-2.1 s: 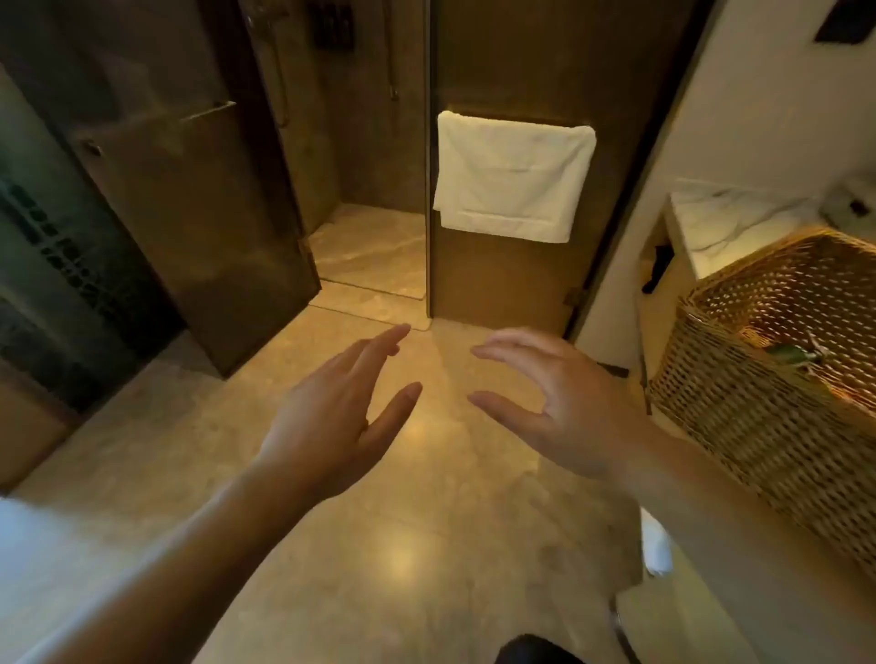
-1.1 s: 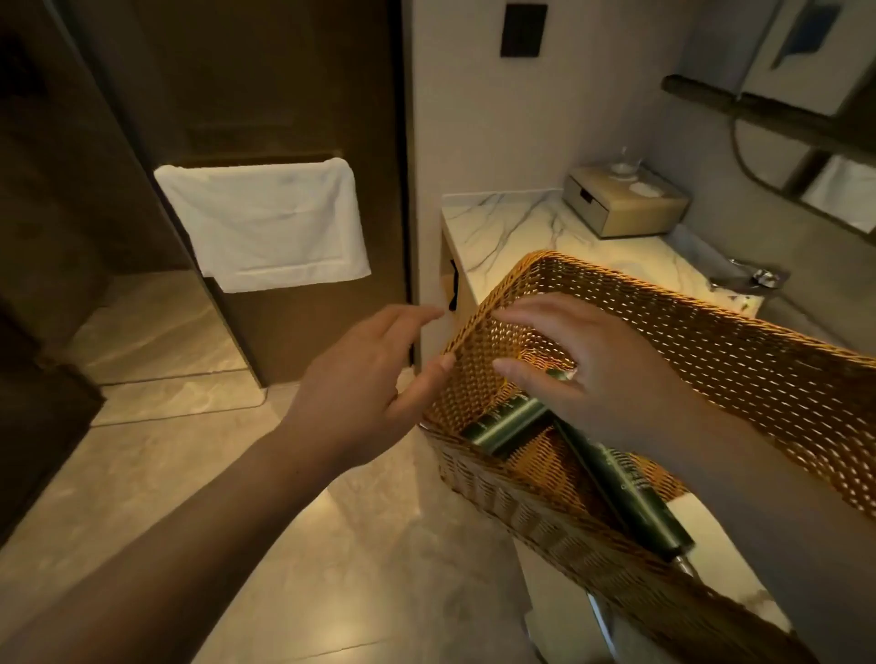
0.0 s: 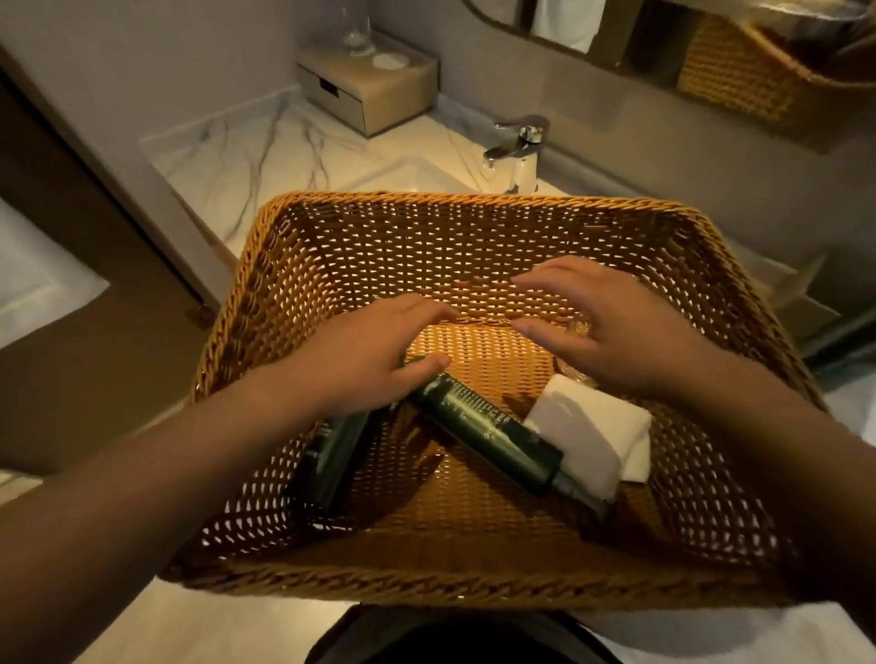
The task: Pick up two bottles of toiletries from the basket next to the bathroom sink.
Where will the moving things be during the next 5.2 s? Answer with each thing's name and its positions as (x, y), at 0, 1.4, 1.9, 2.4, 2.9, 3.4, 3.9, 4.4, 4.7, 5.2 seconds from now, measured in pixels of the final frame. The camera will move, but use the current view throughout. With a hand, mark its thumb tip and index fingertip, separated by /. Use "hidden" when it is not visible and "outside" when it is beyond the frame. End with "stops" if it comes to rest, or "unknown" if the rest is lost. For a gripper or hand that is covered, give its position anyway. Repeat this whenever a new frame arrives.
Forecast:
green shampoo pump bottle: (493, 433) (491, 359) (478, 370) (426, 317) (361, 313) (440, 404) (440, 409) (433, 412) (444, 419) (474, 415)
green body cleanser pump bottle: (342, 441) (342, 441) (342, 441) (342, 441) (342, 441) (342, 441) (352, 406) (349, 416) (382, 405) (384, 406)
left hand: (455, 355)/(466, 301) (501, 379)/(488, 330) (495, 383)/(478, 324) (450, 325)/(422, 258) (393, 304)/(347, 232) (470, 383)/(426, 339) (402, 355)/(381, 315) (384, 382)/(365, 320) (396, 368)/(365, 314) (411, 385)/(370, 315)
right hand: (515, 320)/(503, 278) (615, 298)/(596, 247) (601, 307)/(587, 261) (502, 288)/(487, 249) (421, 295)/(412, 254) (510, 302)/(506, 269) (479, 313)/(501, 282) (408, 377)/(450, 314) (421, 394)/(435, 340) (438, 406)/(453, 322)

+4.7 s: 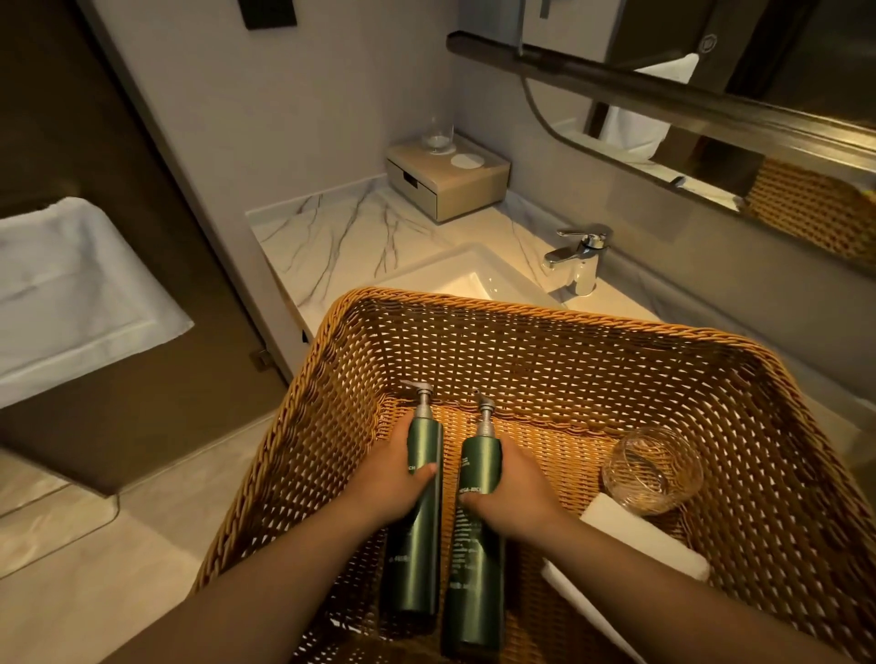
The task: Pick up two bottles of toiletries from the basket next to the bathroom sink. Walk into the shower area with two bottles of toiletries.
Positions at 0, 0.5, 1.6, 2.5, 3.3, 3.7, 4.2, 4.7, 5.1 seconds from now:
green shampoo pump bottle: (478, 527) (509, 529) (641, 546) hidden outside outside outside outside outside
green body cleanser pump bottle: (418, 507) (420, 508) (533, 574) hidden outside outside outside outside outside
left hand: (436, 461)/(413, 401) (448, 482)/(418, 403) (539, 505)/(426, 377) unknown
right hand: (457, 494)/(478, 438) (472, 512)/(498, 423) (577, 520)/(575, 349) unknown

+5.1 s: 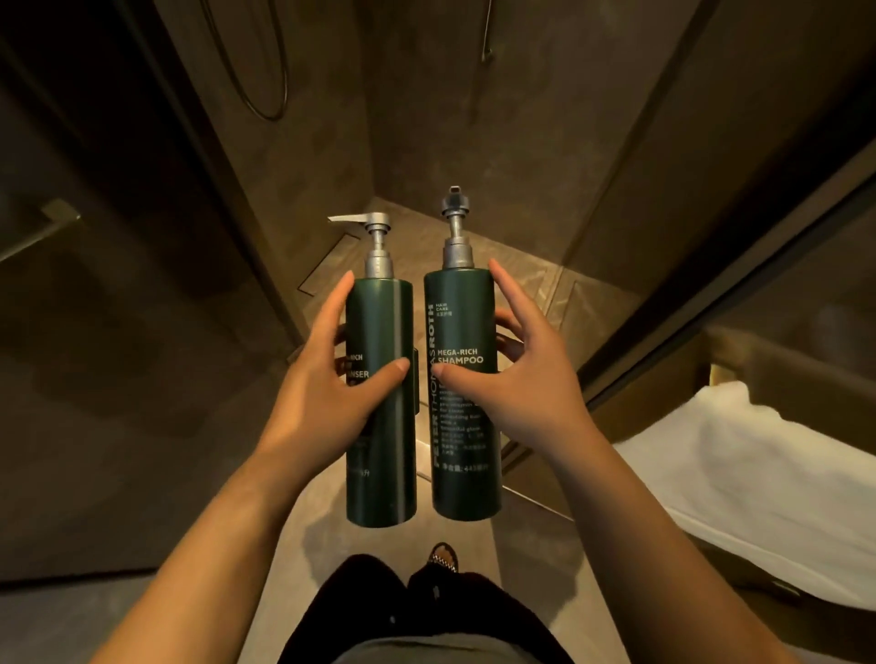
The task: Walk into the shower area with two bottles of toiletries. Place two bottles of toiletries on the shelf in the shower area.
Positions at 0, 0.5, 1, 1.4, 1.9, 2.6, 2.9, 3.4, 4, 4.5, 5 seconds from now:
green shampoo pump bottle: (463, 379) (408, 222) (421, 152) (462, 82) (445, 28) outside outside outside outside outside outside
green body cleanser pump bottle: (381, 387) (343, 231) (361, 164) (411, 93) (402, 38) outside outside outside outside outside outside
left hand: (404, 360)/(347, 262) (364, 212)/(325, 139) (383, 158)/(360, 90) (429, 89)/(407, 26) (417, 32)/outside outside outside outside outside outside outside
right hand: (433, 367)/(494, 253) (387, 210)/(435, 130) (403, 142)/(448, 79) (449, 73)/(484, 17) (430, 25)/outside outside outside outside outside outside outside

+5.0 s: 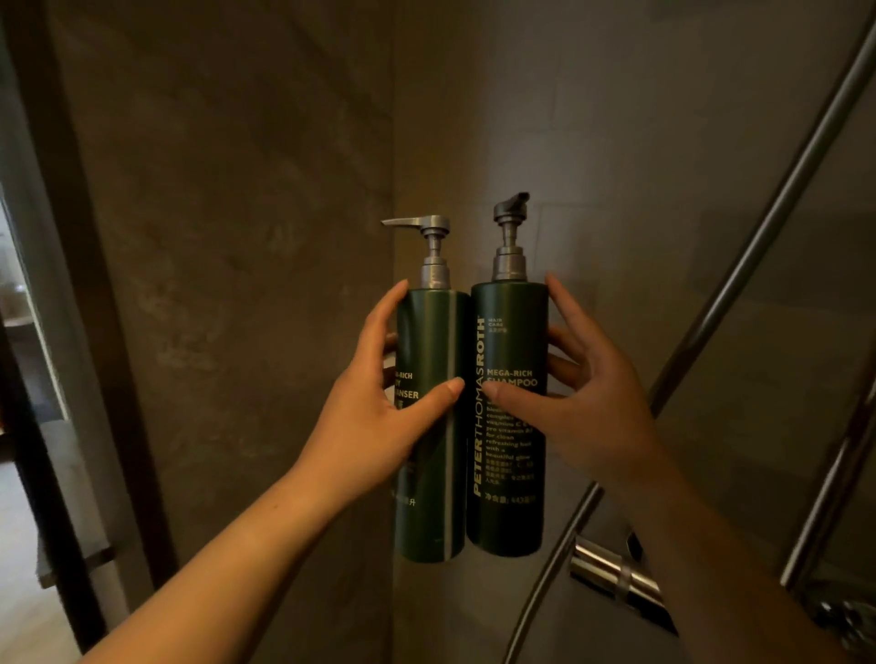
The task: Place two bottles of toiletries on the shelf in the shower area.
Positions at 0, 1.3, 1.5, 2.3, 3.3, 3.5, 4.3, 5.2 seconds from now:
green shampoo pump bottle: (508, 401) (474, 325) (475, 326) (468, 321) (465, 313) (469, 315) (464, 313) (446, 308)
green body cleanser pump bottle: (430, 408) (416, 318) (417, 319) (417, 314) (412, 308) (409, 306) (415, 307) (403, 303)
left hand: (461, 385)/(408, 273) (430, 341)/(386, 257) (418, 357)/(385, 274) (423, 361)/(393, 292) (410, 359)/(397, 306) (410, 356)/(394, 303) (415, 351)/(395, 301) (405, 308)/(380, 261)
right hand: (493, 393)/(555, 273) (458, 331)/(512, 242) (459, 334)/(513, 245) (455, 362)/(497, 290) (452, 363)/(482, 316) (451, 368)/(487, 311) (449, 365)/(487, 302) (437, 324)/(476, 260)

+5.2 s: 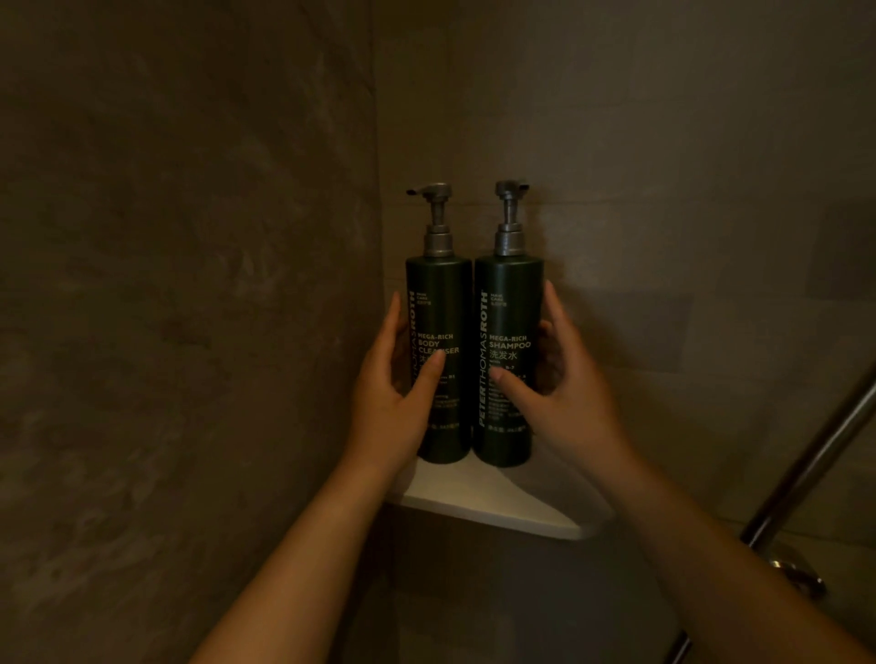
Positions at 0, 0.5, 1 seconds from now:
left hand: (442, 353)/(398, 290) (448, 356)/(408, 286) (444, 372)/(410, 306)

